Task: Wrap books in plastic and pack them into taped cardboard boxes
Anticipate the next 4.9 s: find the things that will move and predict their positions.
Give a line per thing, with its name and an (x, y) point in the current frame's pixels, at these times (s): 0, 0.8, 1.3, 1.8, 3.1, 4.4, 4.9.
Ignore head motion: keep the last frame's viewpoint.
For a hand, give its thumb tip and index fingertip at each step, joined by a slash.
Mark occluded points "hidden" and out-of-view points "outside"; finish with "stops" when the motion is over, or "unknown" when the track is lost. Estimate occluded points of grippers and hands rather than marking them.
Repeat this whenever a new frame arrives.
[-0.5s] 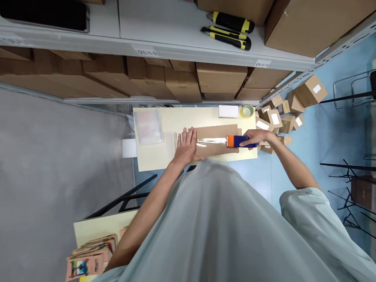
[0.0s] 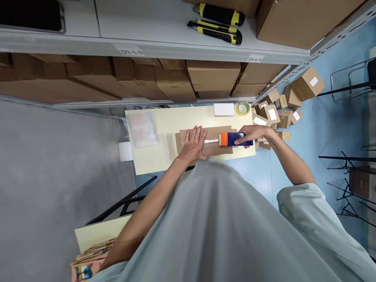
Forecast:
orange and blue tape dispenser: (233, 139) (243, 137) (239, 138) (235, 139) (136, 20) (144, 17) (144, 17)
long brown cardboard box: (207, 142) (200, 143) (200, 144) (199, 143) (196, 145) stops
left hand: (206, 157)/(206, 129) (198, 158)/(196, 131) (199, 159)/(195, 132) (198, 159)/(196, 131) (202, 158)/(197, 139) (216, 151)/(213, 135) (175, 146)/(176, 144)
right hand: (234, 148)/(242, 146) (244, 144)/(252, 143) (236, 146)/(247, 143) (234, 146)/(240, 144) (149, 31)/(151, 11) unknown

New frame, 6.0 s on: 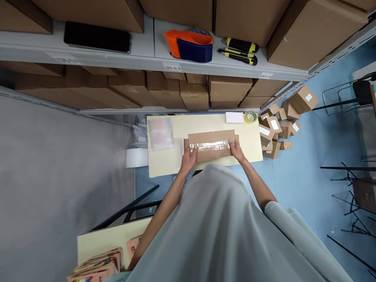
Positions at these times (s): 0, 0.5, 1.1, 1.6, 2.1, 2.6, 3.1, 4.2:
long brown cardboard box: (211, 146) (212, 147) (212, 143) (211, 143) (209, 138) (210, 140) (211, 143) (216, 146)

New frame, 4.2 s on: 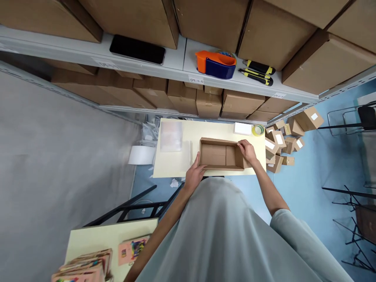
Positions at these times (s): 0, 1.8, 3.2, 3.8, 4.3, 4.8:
long brown cardboard box: (222, 154) (230, 153) (230, 153) (230, 153) (230, 153) (215, 148)
plastic-wrapped book: (171, 136) (149, 128) (223, 159) (226, 166) (226, 157) (236, 148)
left hand: (203, 169)/(208, 167) (142, 128)/(142, 130) (220, 160)/(211, 156) (210, 160)/(213, 163) (215, 157)/(211, 153) (214, 158)/(211, 154)

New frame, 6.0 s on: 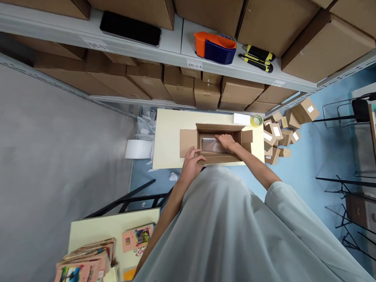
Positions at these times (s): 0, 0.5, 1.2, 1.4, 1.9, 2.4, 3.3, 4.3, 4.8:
orange and blue tape dispenser: (216, 48) (216, 48) (216, 48) (216, 48) (216, 48) (216, 48) (214, 48) (222, 127) (220, 143)
left hand: (200, 163)/(205, 161) (204, 160)/(202, 158) (205, 160)/(205, 150) (212, 161)/(208, 147) (208, 144)/(208, 138) (205, 137)/(206, 135) (209, 85)/(210, 78) (209, 126)/(207, 122) (206, 140)/(206, 138)
right hand: (221, 140)/(216, 138) (234, 143)/(232, 137) (237, 143)/(233, 140) (236, 142)/(233, 137) (237, 139)/(238, 136) (238, 139)/(238, 135) (216, 65)/(221, 53) (222, 134)/(225, 129) (221, 152)/(226, 149)

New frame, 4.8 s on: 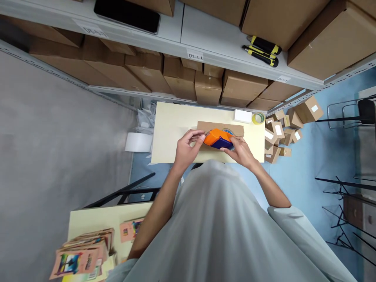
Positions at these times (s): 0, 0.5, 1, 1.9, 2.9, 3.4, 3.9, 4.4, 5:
orange and blue tape dispenser: (219, 139) (217, 146) (213, 147) (219, 143) (213, 135) (215, 136) (215, 138) (222, 138) (268, 138)
long brown cardboard box: (220, 132) (220, 132) (220, 132) (220, 132) (220, 132) (220, 132) (217, 142) (225, 141) (229, 137)
left hand: (204, 136)/(204, 133) (200, 142)/(202, 139) (196, 144)/(197, 144) (183, 136)/(184, 138) (194, 138)/(195, 139) (197, 141)/(198, 139) (210, 148)/(200, 129) (217, 150)/(205, 126) (220, 150)/(208, 126)
right hand: (219, 149)/(225, 146) (218, 155)/(225, 153) (214, 157)/(220, 153) (221, 148)/(228, 146) (209, 143)/(221, 139) (212, 144)/(222, 140) (214, 143)/(222, 140) (220, 143)/(226, 143) (269, 144)/(272, 144)

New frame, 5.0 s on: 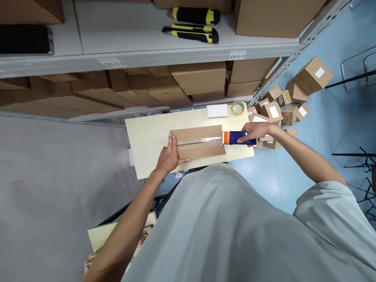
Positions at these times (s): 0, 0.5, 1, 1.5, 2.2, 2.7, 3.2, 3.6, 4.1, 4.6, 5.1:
orange and blue tape dispenser: (236, 138) (244, 138) (239, 137) (243, 136) (205, 116) (96, 21) (112, 29) stops
long brown cardboard box: (197, 143) (198, 143) (197, 143) (197, 143) (191, 147) (192, 146) (192, 146) (194, 143) (195, 143) (179, 146) (177, 146)
left hand: (193, 158)/(173, 135) (193, 158)/(173, 135) (194, 159)/(174, 135) (194, 159)/(176, 136) (183, 144)/(162, 118) (125, 76)/(75, 16) (132, 92)/(89, 52) (176, 149)/(172, 143) (178, 143)/(180, 144) (164, 146)/(166, 145) (184, 157)/(184, 142)
right hand: (235, 147)/(245, 144) (241, 146)/(250, 143) (236, 146)/(246, 143) (244, 140)/(245, 137) (206, 124)/(216, 119) (110, 43)/(113, 20) (134, 64)/(141, 30) (215, 142)/(221, 129) (216, 138)/(218, 128) (197, 142)/(203, 131) (184, 156)/(179, 144)

